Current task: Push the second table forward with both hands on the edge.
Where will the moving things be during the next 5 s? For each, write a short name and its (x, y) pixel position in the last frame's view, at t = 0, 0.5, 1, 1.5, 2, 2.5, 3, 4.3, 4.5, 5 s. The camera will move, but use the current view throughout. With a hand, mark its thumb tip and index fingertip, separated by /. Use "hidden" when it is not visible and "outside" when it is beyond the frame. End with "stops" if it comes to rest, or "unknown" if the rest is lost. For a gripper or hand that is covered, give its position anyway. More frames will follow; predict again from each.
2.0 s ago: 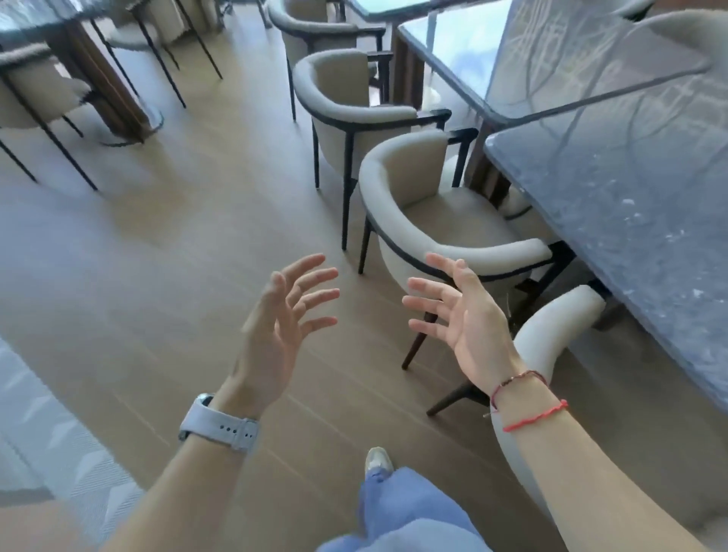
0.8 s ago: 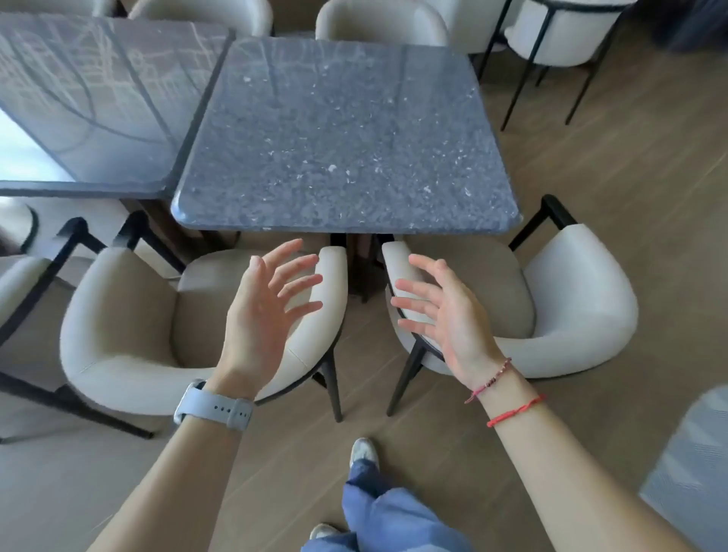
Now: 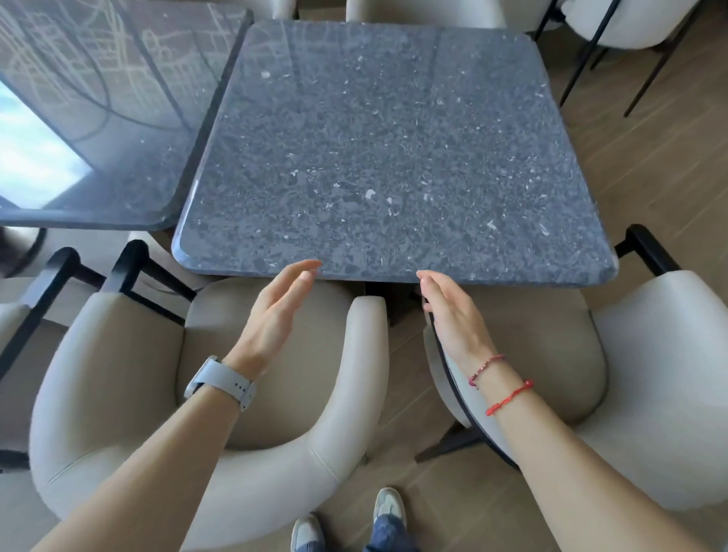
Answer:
dark speckled square stone table: (390, 139) (383, 153) (384, 172) (384, 165) (390, 172) (382, 172) (381, 172) (381, 165) stops
left hand: (309, 274)/(327, 262) (339, 244)/(327, 227) (337, 243)/(323, 221) (338, 242)/(324, 224) (340, 243)/(326, 224) (340, 242)/(325, 224) (340, 241)/(325, 223) (341, 229)/(327, 212) stops
right hand: (424, 278)/(415, 272) (411, 247)/(420, 228) (405, 245)/(417, 223) (405, 246)/(417, 226) (405, 247)/(415, 228) (405, 246)/(414, 228) (405, 246)/(414, 228) (404, 234)/(413, 218) stops

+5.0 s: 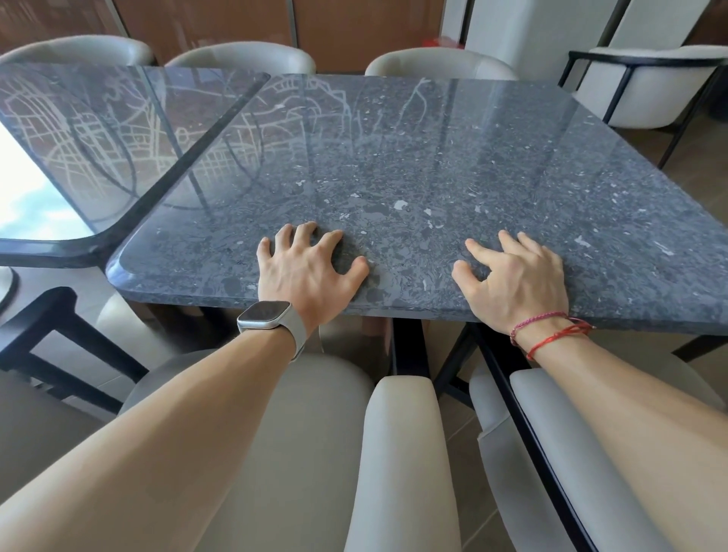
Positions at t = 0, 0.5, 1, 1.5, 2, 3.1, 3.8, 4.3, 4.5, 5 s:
dark speckled square stone table: (417, 167) (425, 156) (416, 163) (413, 156) (414, 155) (417, 149) (427, 143) (450, 93) (450, 92) (430, 135)
left hand: (362, 256)/(339, 237) (360, 255)/(338, 235) (361, 250)/(339, 231) (362, 246)/(341, 228) (364, 240)/(342, 222) (362, 232)/(343, 215) stops
right hand: (461, 263)/(468, 245) (462, 265)/(468, 247) (459, 257)/(466, 240) (461, 252)/(466, 237) (459, 246)/(464, 232) stops

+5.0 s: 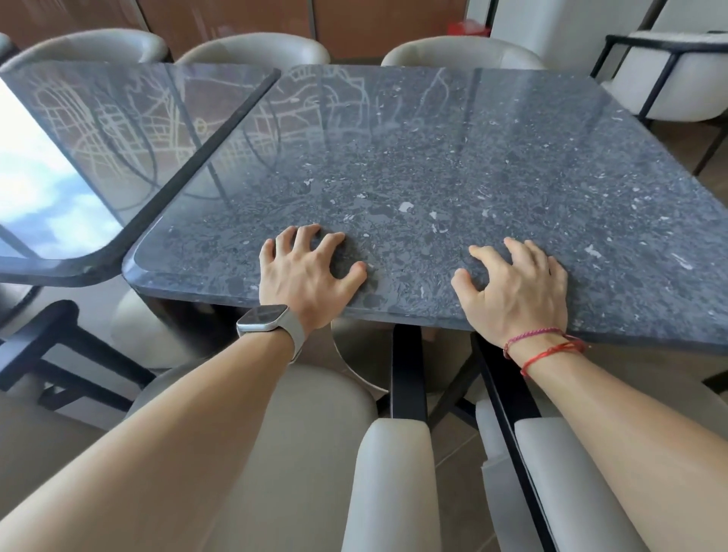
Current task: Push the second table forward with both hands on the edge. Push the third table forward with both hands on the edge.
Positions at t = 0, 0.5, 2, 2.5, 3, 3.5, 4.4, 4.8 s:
dark speckled square stone table: (432, 166) (423, 159) (443, 107) hidden hidden hidden hidden hidden
left hand: (361, 260)/(341, 235) (359, 259)/(340, 238) (357, 253)/(343, 228) (208, 31)/(310, 90) unknown
right hand: (463, 272)/(473, 253) (460, 273)/(473, 253) (461, 275)/(474, 250) (554, 176)/(530, 167) unknown

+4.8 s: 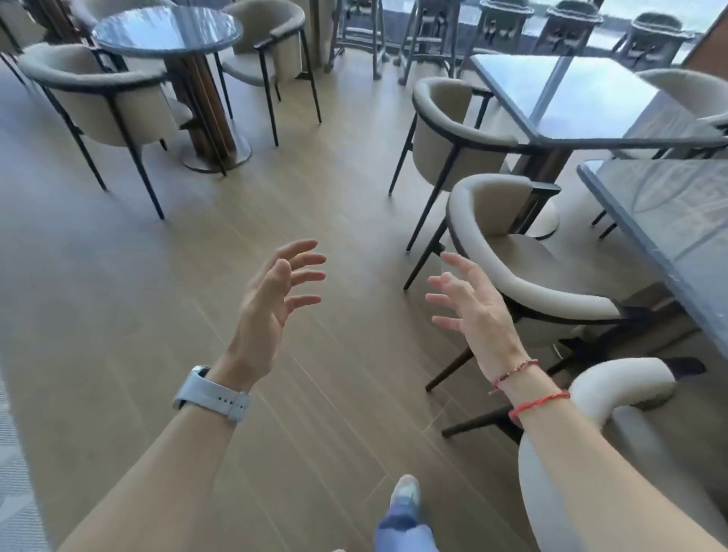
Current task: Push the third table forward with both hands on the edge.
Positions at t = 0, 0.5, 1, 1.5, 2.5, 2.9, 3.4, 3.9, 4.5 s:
left hand: (288, 259)/(318, 246) (308, 123)/(324, 129) (291, 63)/(307, 68) (301, 23)/(316, 34) outside/(427, 7) outside/(457, 3) (473, 1)/(482, 17) (479, 5)/(487, 20) outside/(474, 8)
right hand: (444, 277)/(438, 254) (406, 132)/(397, 132) (366, 69)/(362, 70) (363, 33)/(361, 39) (459, 20)/(458, 27) (478, 14)/(483, 25) (489, 27)/(494, 40) (497, 31)/(500, 41) (489, 17)/(492, 26)

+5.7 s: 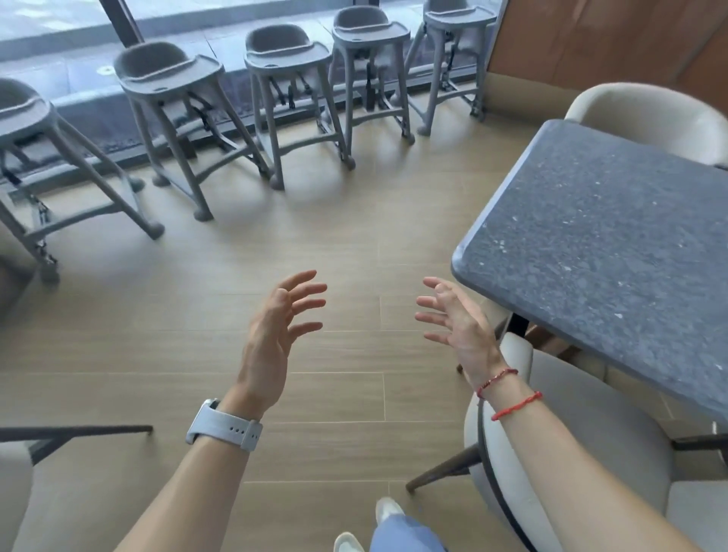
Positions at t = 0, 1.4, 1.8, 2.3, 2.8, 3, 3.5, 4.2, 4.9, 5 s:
dark speckled square stone table: (620, 250) (620, 250) (620, 250) (620, 250) (620, 250) (620, 250) (620, 250) (638, 241) (635, 247) (640, 242)
left hand: (287, 290)/(317, 275) (378, 37)/(396, 64) (438, 40)/(452, 67) (488, 63)/(496, 87) (484, 49)/(488, 68) (481, 49)/(485, 69) (482, 73)/(486, 94) (504, 202)/(531, 211) stops
right hand: (432, 283)/(420, 280) (444, 96)/(445, 103) (483, 113)/(486, 126) (498, 121)/(503, 133) (455, 111)/(464, 110) (454, 107)/(463, 105) (461, 132)/(467, 131) (500, 218)/(516, 232) stops

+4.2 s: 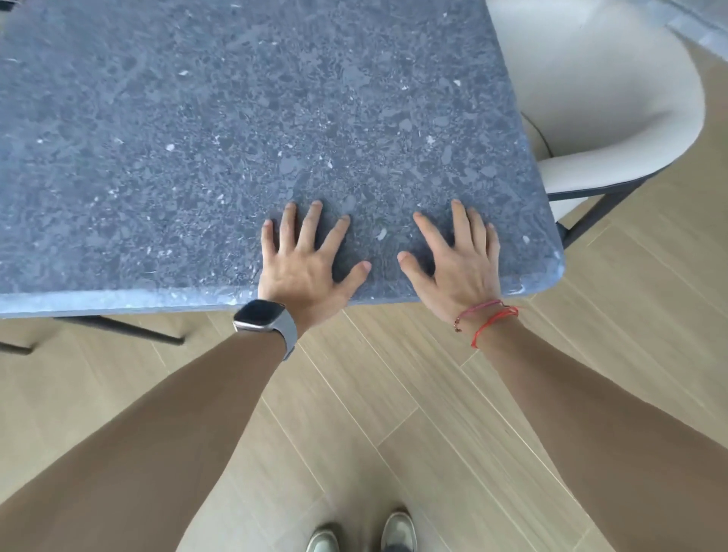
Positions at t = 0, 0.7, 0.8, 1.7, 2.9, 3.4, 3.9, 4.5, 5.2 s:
dark speckled square stone table: (256, 102) (266, 100) (258, 90) (246, 83) (268, 81) (280, 88) (287, 96) (274, 105) (200, 118)
left hand: (365, 261)/(340, 217) (360, 260)/(332, 226) (360, 260)/(333, 227) (313, 259)/(291, 225) (337, 229)/(312, 200) (346, 217)/(319, 194) (350, 213)/(321, 193) (351, 215)/(320, 198) (293, 290)/(279, 246)
right hand: (404, 253)/(420, 218) (404, 250)/(421, 218) (403, 252)/(420, 218) (395, 251)/(416, 215) (421, 215)/(432, 185) (428, 203)/(436, 176) (432, 197)/(438, 170) (433, 198)/(441, 171) (363, 245)/(389, 193)

